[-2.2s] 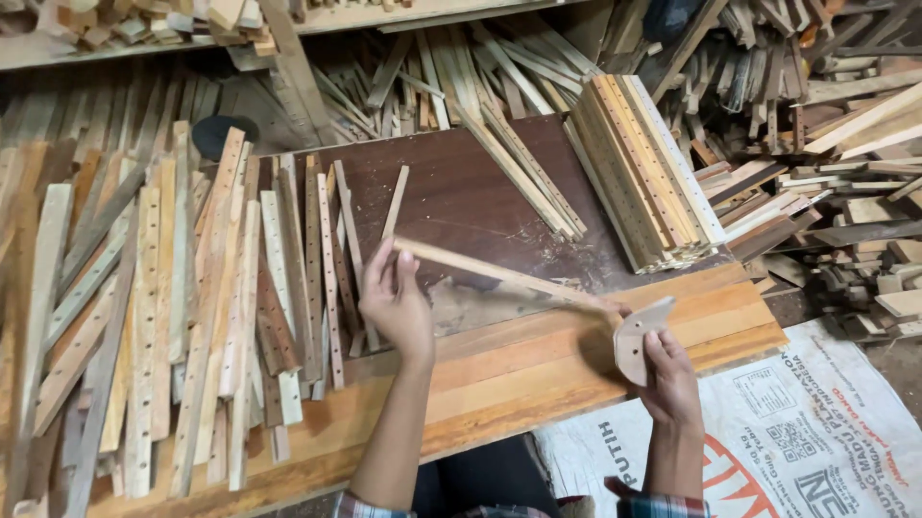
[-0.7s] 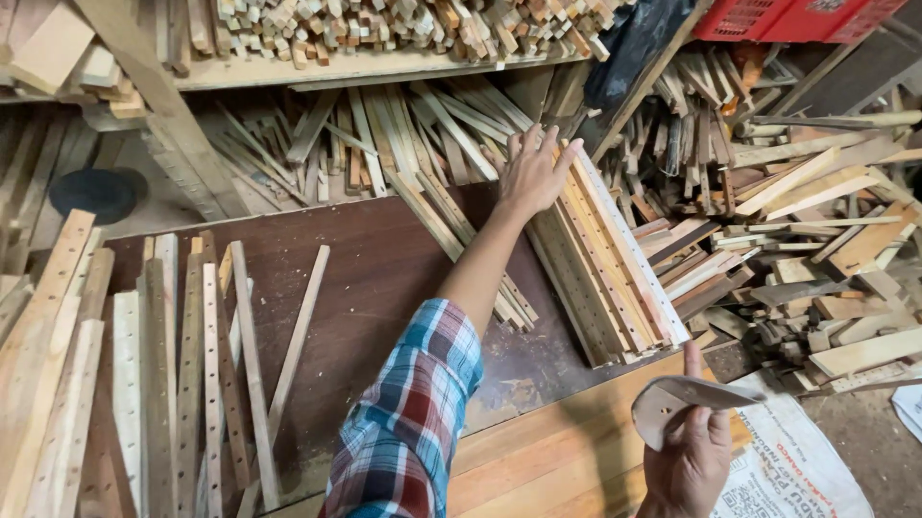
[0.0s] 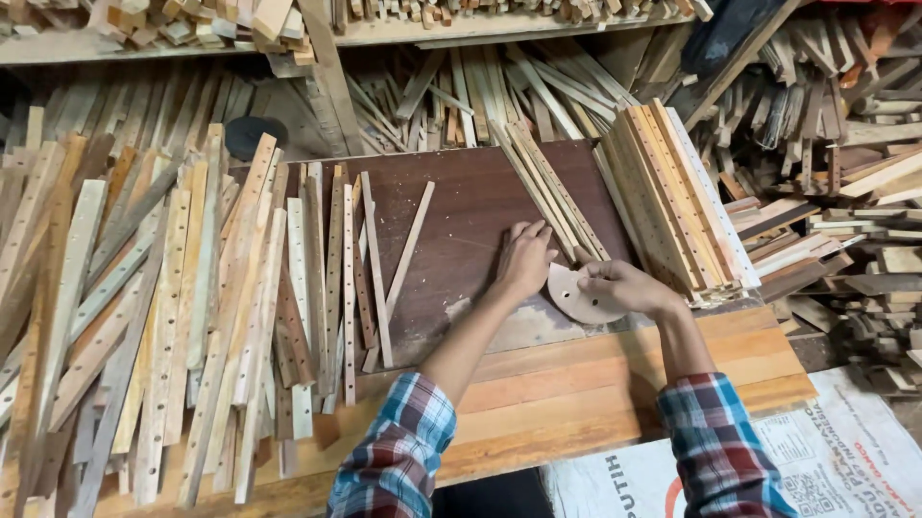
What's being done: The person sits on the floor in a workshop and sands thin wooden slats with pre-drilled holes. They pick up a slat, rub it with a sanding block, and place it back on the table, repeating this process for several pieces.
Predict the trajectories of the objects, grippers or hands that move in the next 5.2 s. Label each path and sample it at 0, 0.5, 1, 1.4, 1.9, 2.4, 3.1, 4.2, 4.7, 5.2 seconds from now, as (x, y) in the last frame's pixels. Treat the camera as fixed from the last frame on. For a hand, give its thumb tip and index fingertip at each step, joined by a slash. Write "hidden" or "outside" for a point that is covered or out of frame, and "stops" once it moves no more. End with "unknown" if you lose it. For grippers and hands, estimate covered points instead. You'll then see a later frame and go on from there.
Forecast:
folded sandpaper disc: (579, 295) (556, 295) (538, 369) (456, 338) (515, 299) (472, 317) (545, 294) (515, 294) (553, 290) (471, 311)
pale cream drilled slat: (532, 191) (510, 201) (493, 375) (504, 352) (487, 331) (487, 330) (483, 324) (484, 321) (481, 322) (489, 318)
greyish wooden slat: (376, 269) (376, 269) (376, 269) (376, 269) (395, 247) (420, 262) stops
left hand: (553, 253)/(549, 231) (519, 262)/(518, 249) (410, 392)/(408, 376) (421, 369)/(414, 352) (407, 371)/(406, 357) (413, 360)/(406, 344) (407, 354)/(397, 346) (411, 353)/(402, 346) (410, 342)/(395, 330) (417, 351)/(404, 342)
right hand: (574, 281)/(572, 293) (550, 277)/(527, 269) (554, 361)/(540, 349) (467, 365)/(447, 338) (528, 324)/(515, 308) (482, 343)/(460, 312) (537, 335)/(531, 288) (520, 310)/(492, 286) (556, 308)/(553, 283) (489, 333)/(471, 315)

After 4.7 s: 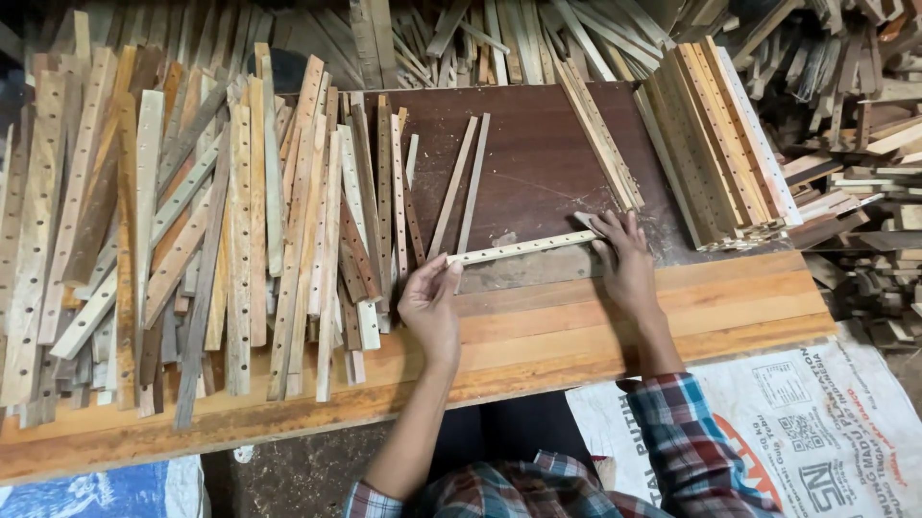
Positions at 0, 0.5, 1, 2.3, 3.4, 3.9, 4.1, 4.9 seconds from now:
folded sandpaper disc: (592, 226) (520, 238) (558, 224) (472, 253) (593, 229) (576, 224) (485, 256) (558, 235)
left hand: (462, 266)/(447, 255) (467, 276)/(455, 267) (472, 281)/(461, 273) (463, 276)/(452, 260) (469, 276)/(453, 267) (479, 282)/(463, 270) stops
right hand: (594, 243)/(592, 219) (538, 260)/(520, 243) (573, 238)/(558, 228) (482, 275)/(473, 259) (609, 250)/(590, 234) (588, 239)/(561, 223) (511, 276)/(484, 260) (566, 254)/(536, 228)

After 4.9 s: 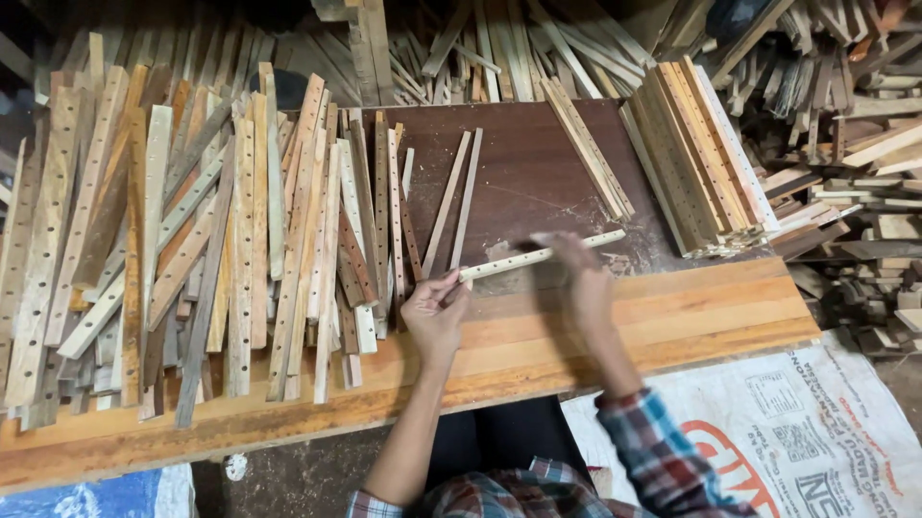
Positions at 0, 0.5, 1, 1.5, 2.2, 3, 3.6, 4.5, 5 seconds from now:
folded sandpaper disc: (549, 240) (584, 232) (460, 267) (474, 267) (596, 231) (521, 253) (623, 257) (732, 264) (722, 250)
pale cream drilled slat: (542, 255) (529, 250) (534, 257) (536, 253) (540, 259) (541, 259) (531, 252) (721, 142) (722, 137)
left hand: (474, 290)/(459, 276) (461, 270)/(435, 256) (460, 281)/(443, 268) (470, 287)/(456, 276) (471, 286)/(458, 273) (471, 287)/(459, 273) (451, 268)/(431, 250) outside/(685, 61) (709, 8)/(687, 73)
right hand: (557, 259)/(528, 234) (592, 255)/(582, 232) (489, 285)/(459, 270) (494, 289)/(471, 276) (605, 266)/(601, 233) (545, 280)/(518, 254) (642, 254)/(635, 250) (747, 264)/(743, 246) (737, 250)/(723, 244)

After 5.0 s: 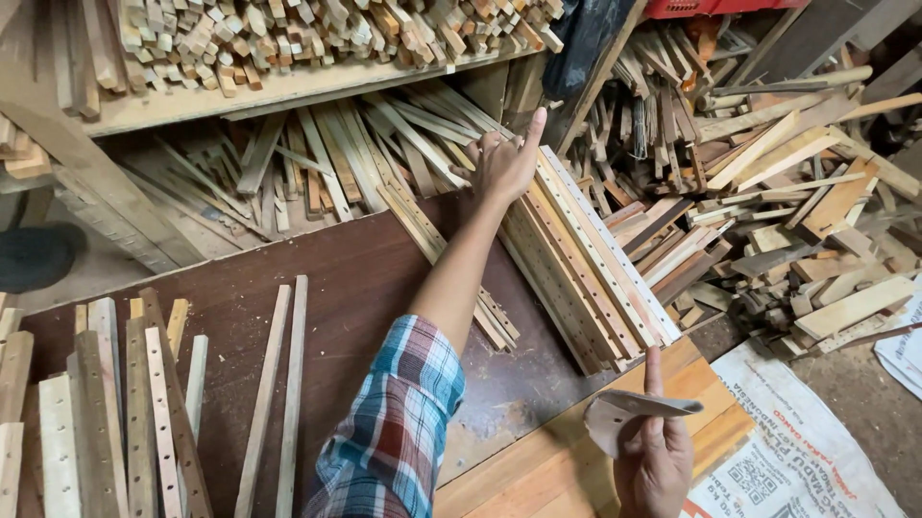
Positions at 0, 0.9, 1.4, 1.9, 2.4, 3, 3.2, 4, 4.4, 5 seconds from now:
folded sandpaper disc: (634, 416) (513, 346) (449, 431) outside (411, 456) outside (353, 499) outside (325, 482) outside
pinkish drilled slat: (441, 270) (437, 259) (413, 310) (349, 434) (403, 481) (395, 444) (379, 448) (390, 451) (385, 447) (387, 436)
pair of beige drilled slats: (454, 265) (454, 265) (427, 316) (403, 365) stops
left hand: (534, 115)/(536, 173) (480, 347)/(473, 316) (404, 418)/(399, 395) outside outside outside outside outside outside outside
right hand: (650, 416)/(632, 403) (526, 330)/(519, 322) (460, 407)/(444, 402) outside/(338, 512) (429, 447)/(415, 428) outside/(323, 509) outside/(329, 516) outside (369, 509)/(336, 481) outside

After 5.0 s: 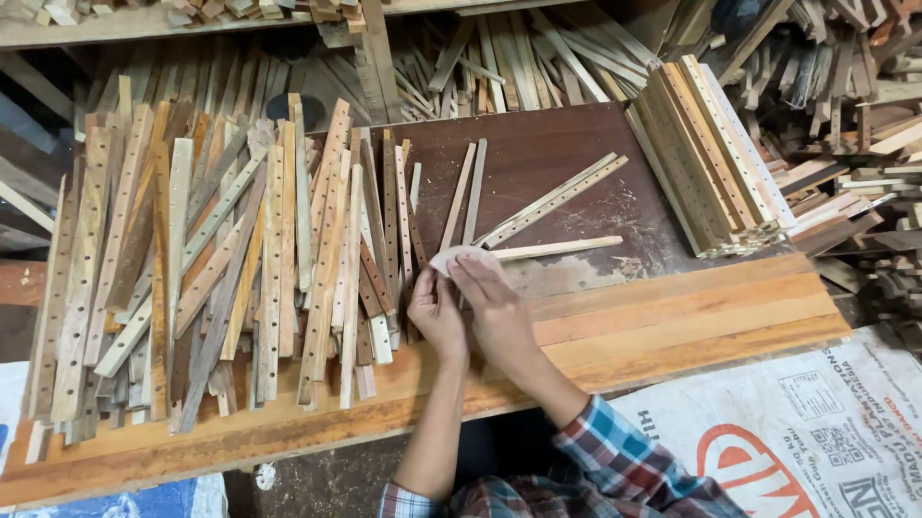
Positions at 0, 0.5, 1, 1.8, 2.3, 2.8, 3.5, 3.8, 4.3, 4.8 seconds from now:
folded sandpaper disc: (465, 263) (598, 233) (517, 250) (472, 265) (469, 265) (468, 266) (567, 234) (490, 246) (530, 242) (558, 237)
left hand: (445, 277)/(440, 263) (447, 261)/(433, 251) (455, 271)/(442, 257) (467, 281)/(457, 264) (458, 279)/(446, 264) stops
right hand: (469, 290)/(451, 268) (597, 253)/(599, 230) (503, 269)/(495, 250) (474, 288)/(463, 271) (477, 286)/(462, 272) (480, 286)/(466, 274) (574, 252)/(558, 231) (501, 271)/(492, 257) (538, 267)/(515, 241) (561, 261)/(551, 236)

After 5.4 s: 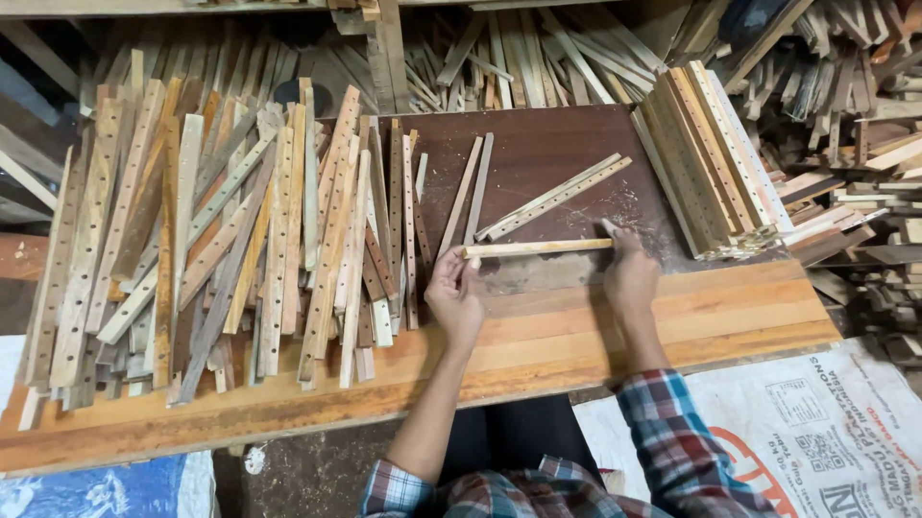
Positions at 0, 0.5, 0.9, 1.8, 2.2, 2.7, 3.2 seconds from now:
folded sandpaper disc: (611, 230) (610, 234) (558, 232) (596, 221) (589, 222) (613, 225) (623, 227)
left hand: (477, 262)/(465, 247) (466, 260)/(451, 246) (469, 259)/(447, 243) (474, 266)/(460, 254) (476, 267)/(461, 255) (472, 272)/(457, 264) (471, 271)/(454, 259)
right hand: (623, 248)/(614, 232) (618, 256)/(613, 236) (567, 270)/(548, 233) (600, 244)/(588, 224) (597, 255)/(594, 229) (619, 242)/(616, 228) (640, 242)/(630, 230)

